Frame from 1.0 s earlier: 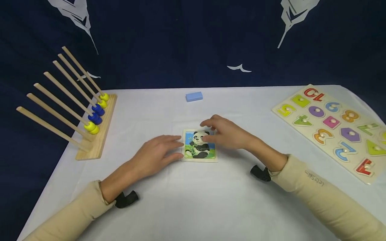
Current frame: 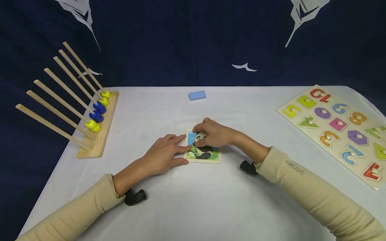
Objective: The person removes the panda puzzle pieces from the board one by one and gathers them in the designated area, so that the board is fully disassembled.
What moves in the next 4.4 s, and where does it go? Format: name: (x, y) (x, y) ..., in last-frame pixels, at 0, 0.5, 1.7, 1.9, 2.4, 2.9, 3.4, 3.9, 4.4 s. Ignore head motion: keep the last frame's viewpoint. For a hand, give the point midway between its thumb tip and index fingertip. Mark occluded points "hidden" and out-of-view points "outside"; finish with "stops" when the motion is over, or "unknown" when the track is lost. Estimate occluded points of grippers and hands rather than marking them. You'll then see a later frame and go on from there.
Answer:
blue sky corner puzzle piece: (192, 137) (192, 137) (192, 136) (193, 135) (193, 135) (193, 133) (206, 132) (228, 131) (231, 132)
right hand: (198, 139) (198, 139) (197, 140) (198, 138) (199, 136) (200, 132) (213, 131) (235, 132) (237, 133)

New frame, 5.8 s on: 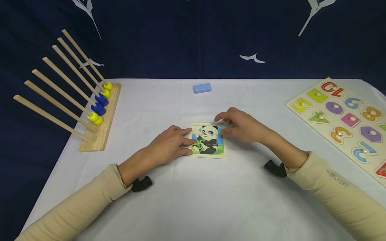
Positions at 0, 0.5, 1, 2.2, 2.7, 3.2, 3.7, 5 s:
panda face puzzle piece: (208, 131) (208, 131) (207, 132) (207, 129) (209, 129) (217, 130) (229, 130) (253, 129)
right hand: (223, 127) (208, 134) (209, 135) (209, 130) (213, 131) (221, 131) (232, 131) (256, 130)

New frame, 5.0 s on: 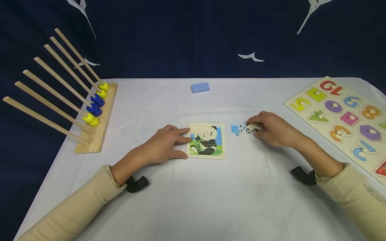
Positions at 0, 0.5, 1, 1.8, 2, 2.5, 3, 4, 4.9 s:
panda ear and sky corner puzzle piece: (217, 131) (217, 131) (217, 131) (217, 131) (217, 131) (216, 132) (216, 130) (218, 128) (248, 133)
right hand: (255, 129) (254, 129) (249, 127) (218, 136) (218, 137) (219, 138) (220, 133) (223, 128) (254, 133)

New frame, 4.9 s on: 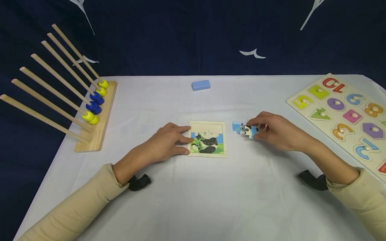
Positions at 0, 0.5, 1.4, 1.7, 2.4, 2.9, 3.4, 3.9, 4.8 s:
panda ear and sky corner puzzle piece: (250, 131) (267, 130) stops
right hand: (255, 131) (271, 130) (271, 128) (271, 129) (257, 126) (216, 136) (203, 139) stops

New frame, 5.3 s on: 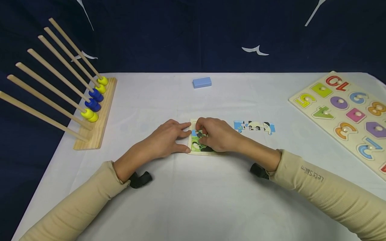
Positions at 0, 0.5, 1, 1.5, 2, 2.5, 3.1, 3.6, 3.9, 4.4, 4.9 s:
sky and bamboo edge puzzle piece: (197, 135) (197, 135) (197, 135) (197, 135) (202, 132) (213, 135) (236, 137) (240, 138) stops
right hand: (202, 138) (200, 139) (201, 139) (206, 134) (209, 133) (222, 134) (244, 136) (248, 137) (247, 139) stops

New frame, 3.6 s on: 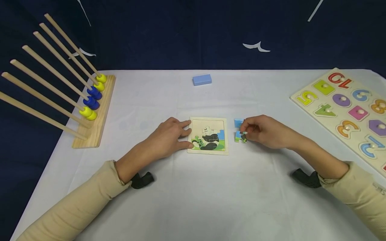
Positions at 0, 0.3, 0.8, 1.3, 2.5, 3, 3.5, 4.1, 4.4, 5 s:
black and white panda torso puzzle piece: (208, 135) (208, 135) (208, 135) (208, 135) (208, 135) (209, 133) (207, 132) (207, 131) (210, 130) (222, 132)
right hand: (249, 136) (247, 138) (249, 138) (250, 139) (211, 137) (211, 137) (212, 132) (212, 132) (214, 131) (228, 134)

